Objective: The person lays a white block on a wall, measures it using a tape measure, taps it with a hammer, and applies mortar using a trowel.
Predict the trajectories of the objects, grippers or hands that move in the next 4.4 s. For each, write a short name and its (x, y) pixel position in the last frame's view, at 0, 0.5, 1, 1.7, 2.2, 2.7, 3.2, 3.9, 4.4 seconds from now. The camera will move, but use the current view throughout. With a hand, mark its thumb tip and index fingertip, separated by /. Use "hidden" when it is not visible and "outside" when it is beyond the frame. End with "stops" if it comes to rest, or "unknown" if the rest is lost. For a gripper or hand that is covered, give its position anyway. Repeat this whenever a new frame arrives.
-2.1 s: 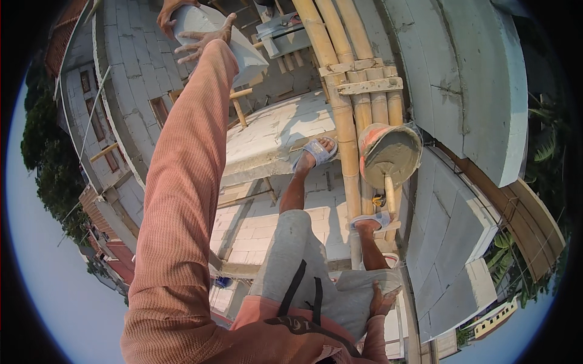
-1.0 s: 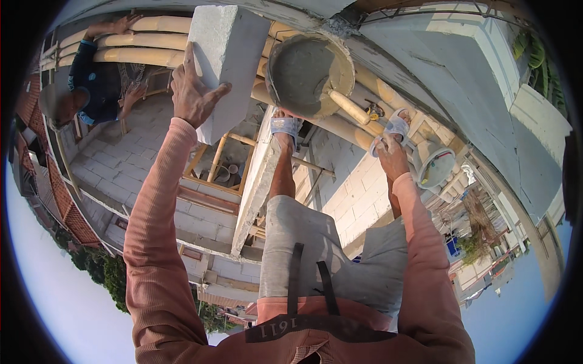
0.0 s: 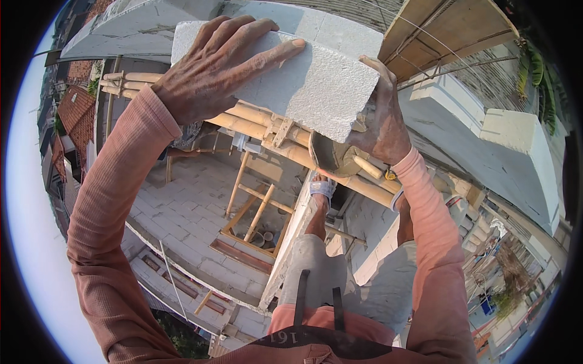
long white block: (282, 77) (296, 32) (303, 10) (297, 38) (298, 35) stops
left hand: (238, 78)/(300, 48) (261, 27)/outside (212, 10)/(211, 16) outside/(202, 8) unknown
right hand: (333, 132)/(365, 61) (343, 79)/(376, 21) (342, 41)/outside (305, 31)/outside (317, 27)/(324, 2) (284, 166)/(271, 150) (403, 252)/(413, 228) (413, 244)/(425, 233) (426, 233)/(435, 225)

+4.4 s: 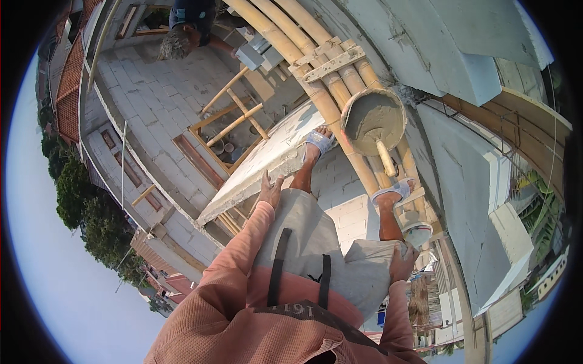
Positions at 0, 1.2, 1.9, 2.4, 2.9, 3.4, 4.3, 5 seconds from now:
short white cut block: hidden (228, 79) (514, 139) (507, 108) (515, 102) (546, 121) (539, 93) (537, 96)
left hand: (281, 176)/(264, 170) (205, 105)/(227, 96) (454, 79)/(459, 88) (479, 64)/(460, 57) (492, 67)/(463, 56) (542, 122)/(475, 32) (543, 104)/(505, 63) (470, 67)/(432, 33)
right hand: (398, 246)/(408, 243) (389, 208)/(396, 201) (483, 159)/(505, 142) (500, 116)/(539, 111) (507, 101)/(538, 102) (541, 174)/(544, 142) (499, 109)/(497, 99) (464, 168)/(462, 155)

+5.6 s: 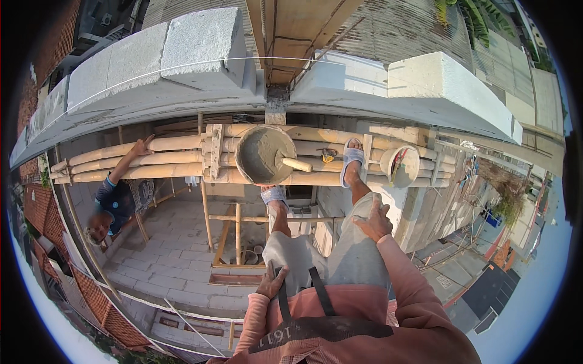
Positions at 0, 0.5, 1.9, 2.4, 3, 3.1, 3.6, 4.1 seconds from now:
left hand: (286, 271)/(274, 262) (253, 272)/(253, 264) (255, 265)/(253, 257) (234, 272)/(234, 267) (246, 279)/(245, 273) (245, 276)/(244, 270) (256, 272)/(254, 266) (276, 271)/(272, 265)
right hand: (354, 222)/(378, 195) (355, 192)/(377, 168) (384, 188)/(382, 180) (361, 196)/(379, 183) (364, 206)/(380, 192) (366, 206)/(382, 192) (371, 189)/(386, 174) (370, 176)/(381, 165)

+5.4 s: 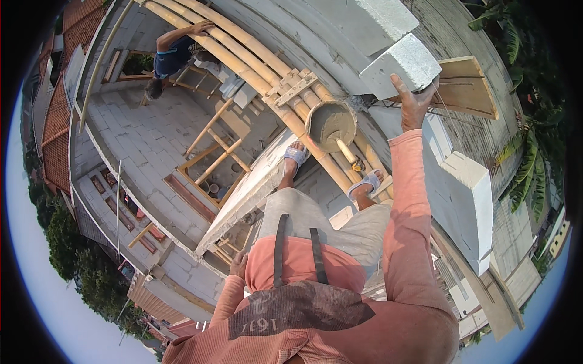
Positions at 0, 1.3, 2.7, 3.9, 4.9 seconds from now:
short white cut block: (401, 67) (262, 78) (270, 70) stops
short white cut block: hidden (200, 93) (221, 102) (407, 79) (397, 59)
left hand: (246, 254)/(245, 249) (252, 82)/(250, 86) (213, 112)/(227, 98) (365, 64)/(375, 67) (370, 52)/(368, 61)
right hand: (394, 79)/(428, 65) (305, 144)/(307, 143) (308, 155)/(312, 152) (384, 98)/(439, 88) (400, 90)/(432, 91)

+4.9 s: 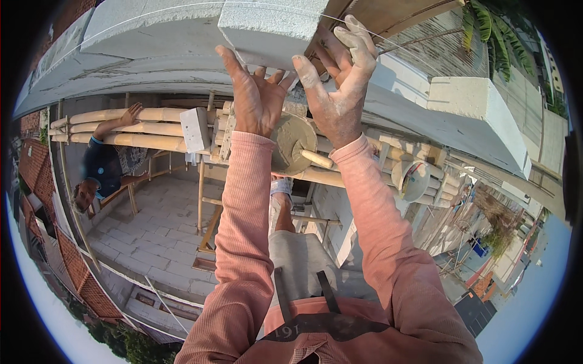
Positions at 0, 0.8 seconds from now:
short white cut block: (271, 29) (261, 88)
left hand: (224, 54)/(253, 57) (217, 108)/(252, 87)
right hand: (295, 68)/(341, 30) (277, 170)/(330, 65)

